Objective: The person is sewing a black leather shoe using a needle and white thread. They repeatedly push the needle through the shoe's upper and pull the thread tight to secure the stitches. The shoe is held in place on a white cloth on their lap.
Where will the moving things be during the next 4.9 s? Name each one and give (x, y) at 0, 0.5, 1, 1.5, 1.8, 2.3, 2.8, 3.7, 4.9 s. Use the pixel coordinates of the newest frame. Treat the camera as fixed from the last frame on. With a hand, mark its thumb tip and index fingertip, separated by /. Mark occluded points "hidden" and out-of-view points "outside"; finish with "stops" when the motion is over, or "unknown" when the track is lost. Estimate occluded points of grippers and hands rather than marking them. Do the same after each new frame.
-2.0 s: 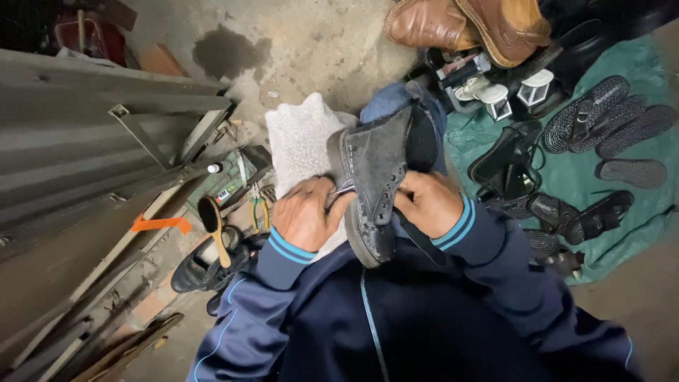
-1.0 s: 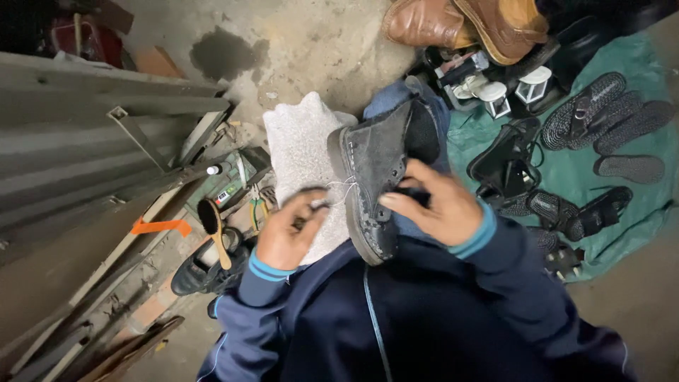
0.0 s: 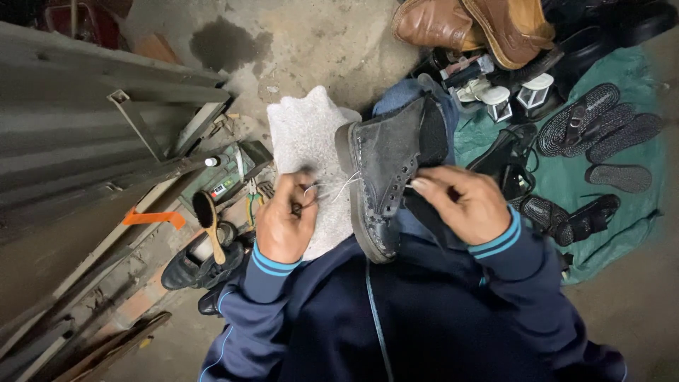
stitching awl: (300, 202) (328, 206) (316, 205) (235, 215) (328, 199) (338, 197) (313, 205) (350, 191) (351, 183)
white thread: (342, 187) (353, 183) (351, 179) (326, 181) (351, 175) (427, 178) (349, 176) (360, 184) (358, 179)
left hand: (310, 191)/(307, 185) (338, 208)/(340, 187) (334, 199)/(342, 195) (243, 203)/(241, 190) (339, 200)/(339, 172) (346, 196)/(359, 183) (325, 194)/(328, 172) (339, 213)/(352, 197) (347, 190)/(348, 190)
right hand: (414, 180)/(415, 177) (429, 182)/(433, 182) (444, 168)/(445, 161) (416, 170)/(422, 169) (475, 158)/(472, 179) (469, 155)/(471, 170) (395, 192)/(398, 179) (374, 185)/(376, 173) (422, 172)/(420, 168)

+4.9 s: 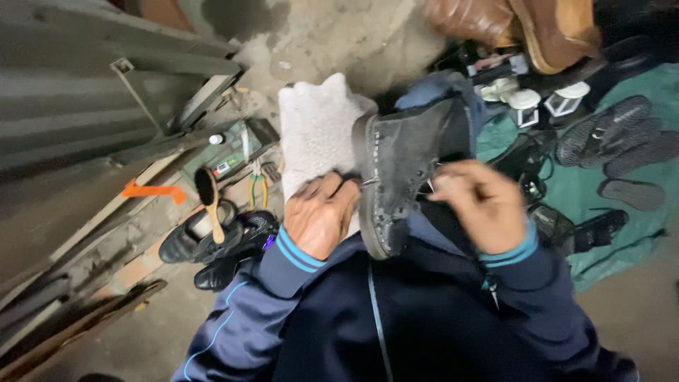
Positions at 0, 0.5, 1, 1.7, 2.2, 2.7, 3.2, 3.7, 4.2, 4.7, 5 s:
black leather boot: (401, 168) (403, 175) (422, 178) (386, 171) (393, 175) (393, 187) (394, 178) (396, 184) (400, 174) stops
stitching awl: (363, 186) (366, 187) (370, 187) (371, 189) (359, 191) (372, 191) (351, 192) (284, 203) (312, 208) (348, 201) (344, 212)
white thread: (370, 181) (385, 183) (406, 192) (362, 179) (366, 182) (393, 193) (354, 188) (334, 188) (446, 181) (366, 187) (367, 185)
left hand: (358, 194)/(359, 193) (364, 190)/(369, 183) (365, 193)/(365, 188) (364, 193)/(363, 193) (355, 194)/(349, 196) (359, 200)/(312, 200) (373, 193)/(335, 184) (308, 203)/(265, 217) (331, 205)/(314, 216) (363, 198)/(361, 196) (354, 213)/(348, 221)
right hand: (440, 182)/(438, 176) (426, 188)/(428, 206) (448, 174)/(435, 177) (400, 178)/(391, 172) (417, 190)/(414, 189) (401, 199)/(395, 188) (369, 186)/(388, 192) (388, 167)/(419, 203) (506, 173)/(514, 179) (383, 180)/(387, 169) (398, 170)/(414, 207)

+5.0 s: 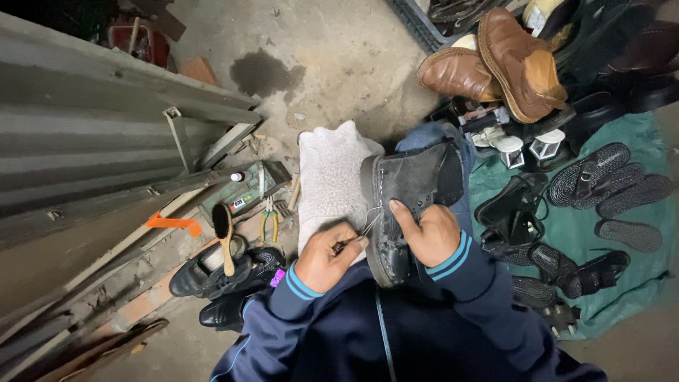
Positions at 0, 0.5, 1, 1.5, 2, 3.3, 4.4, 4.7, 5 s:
stitching awl: (352, 239) (325, 230) (343, 228) (360, 228) (293, 247) (358, 231) (370, 221) stops
white thread: (373, 214) (368, 211) (369, 217) (372, 216) (358, 214) (372, 221) (381, 217) stops
left hand: (362, 240)/(356, 247) (344, 225)/(334, 225) (344, 227)/(353, 225) (360, 233)/(362, 216) (315, 243)/(321, 243) (355, 233)/(364, 226) (353, 242)/(365, 231) (353, 239)/(369, 229) (352, 243)/(372, 228)
right hand: (401, 202)/(416, 236) (417, 220)/(422, 218) (474, 221)/(491, 232) (399, 215)/(419, 229) (415, 208)/(428, 237) (414, 223)/(428, 239) (401, 226)/(403, 212) (396, 222)/(395, 208) (403, 228)/(405, 218)

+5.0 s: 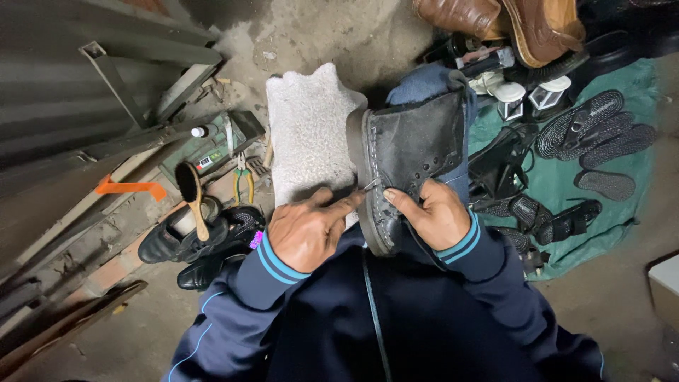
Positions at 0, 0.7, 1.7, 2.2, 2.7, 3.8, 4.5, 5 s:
black leather boot: (403, 163) (404, 165) (403, 168) (399, 166) (401, 146) (410, 139) (393, 140) (402, 149)
white thread: (373, 183) hidden hidden (365, 179) hidden hidden hidden (371, 169)
left hand: (343, 216)/(365, 198) (350, 220)/(370, 196) (370, 228)/(379, 202) (347, 222)/(373, 202) (339, 207)/(367, 188) (375, 198)/(400, 184) (355, 192)/(378, 182) (348, 201)/(372, 185)
right hand: (398, 195)/(400, 183) (390, 194)/(397, 198) (393, 192)/(392, 181) (440, 172)/(426, 162) (415, 176)/(408, 169) (420, 169)/(421, 166) (402, 166)/(398, 152) (411, 181)/(408, 176)

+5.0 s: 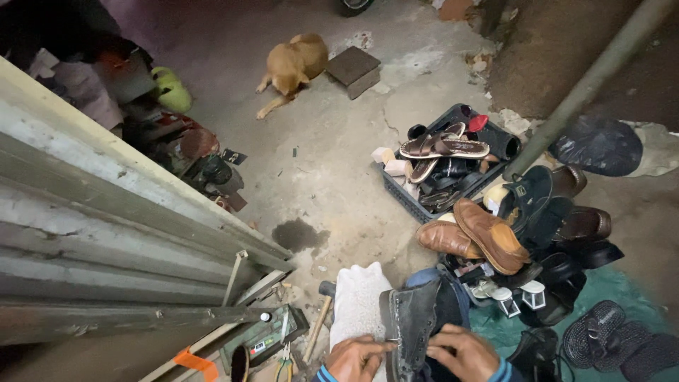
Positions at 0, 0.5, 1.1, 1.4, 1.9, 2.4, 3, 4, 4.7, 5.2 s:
stitching awl: hidden hidden (388, 346) (389, 346) (394, 344) (383, 343) (330, 349) (383, 356) (370, 343) (308, 346)
white thread: (395, 341) (397, 342) (395, 342) (395, 340) (411, 343) (385, 339) (376, 337) (396, 327) (388, 330) (376, 327)
left hand: (377, 357)/(395, 347) (380, 353)/(399, 346) (389, 341)/(382, 349) (393, 351)/(383, 346) (390, 347)/(359, 350) (396, 344)/(373, 349) (350, 349)/(318, 363) (389, 356)/(372, 376) (382, 340)/(382, 336) (320, 346)/(325, 330)
right hand: (427, 351)/(425, 349) (436, 336)/(431, 332) (422, 348)/(430, 352) (427, 350)/(420, 353) (416, 346)/(409, 342) (395, 332)/(422, 355) (407, 338)/(431, 348) (406, 326)/(414, 334) (414, 337)/(414, 335) (486, 322)/(489, 329)

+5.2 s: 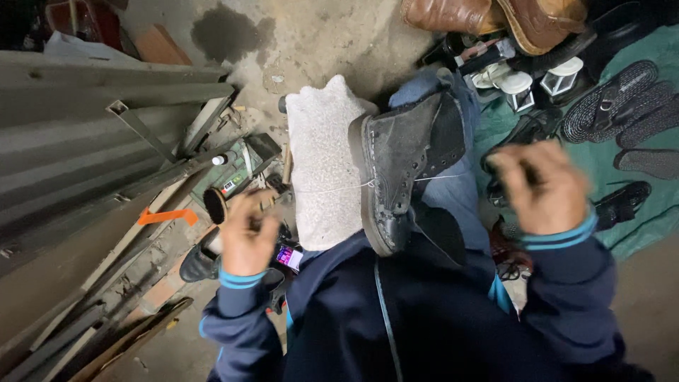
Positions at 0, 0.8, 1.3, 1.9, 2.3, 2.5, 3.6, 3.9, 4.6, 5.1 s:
black leather boot: (398, 164) (398, 164) (398, 164) (403, 172) (406, 170) (408, 171) (413, 172) (411, 169) (400, 168) (396, 168)
stitching awl: (257, 218) (353, 224) (353, 218) (321, 215) (359, 218) (365, 214) (374, 210) (376, 209) (365, 196) (369, 194)
white thread: (339, 188) (423, 188) (424, 194) (350, 193) (350, 193) (350, 193) (350, 193) (350, 193) (358, 193) (358, 190)
left hand: (274, 213)/(275, 194) (357, 216)/(367, 203) (359, 211)/(367, 216) (321, 222)/(330, 203) (351, 239)/(359, 220) (349, 235)/(361, 222) (367, 242)/(362, 248) (366, 219)/(386, 196) (359, 198)/(352, 206) (369, 197)/(358, 197)
right hand: (498, 158)/(498, 162) (439, 182)/(448, 197) (458, 171)/(458, 202) (393, 204)/(399, 185) (394, 205)/(397, 188) (393, 203)/(396, 188) (392, 198)/(391, 185) (403, 200)/(403, 184) (415, 190)/(417, 189) (425, 189)/(420, 184)

